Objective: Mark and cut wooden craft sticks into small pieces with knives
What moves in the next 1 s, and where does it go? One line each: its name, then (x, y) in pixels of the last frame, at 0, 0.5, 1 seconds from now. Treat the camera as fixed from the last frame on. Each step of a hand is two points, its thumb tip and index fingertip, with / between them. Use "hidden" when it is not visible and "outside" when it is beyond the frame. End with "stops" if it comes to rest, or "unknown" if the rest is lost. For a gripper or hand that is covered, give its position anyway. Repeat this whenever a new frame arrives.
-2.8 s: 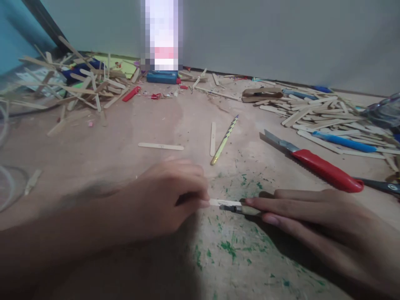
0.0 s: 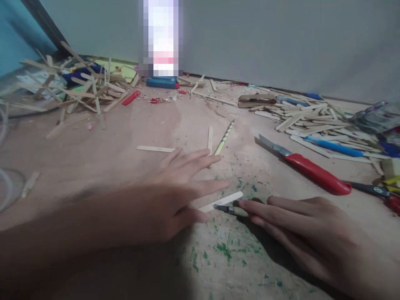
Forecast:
left hand: (203, 211)/(228, 188) (214, 232)/(201, 233) (213, 230)/(230, 190)

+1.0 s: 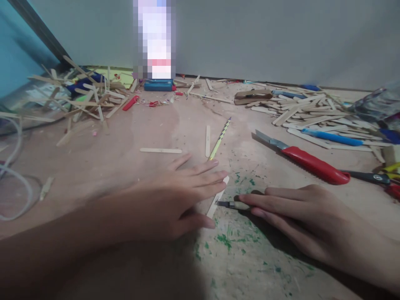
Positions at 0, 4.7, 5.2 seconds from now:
wooden craft stick: (217, 197) (228, 216) (225, 236)
left hand: (213, 222)/(228, 185) (211, 222)/(213, 227) (204, 207)/(208, 215)

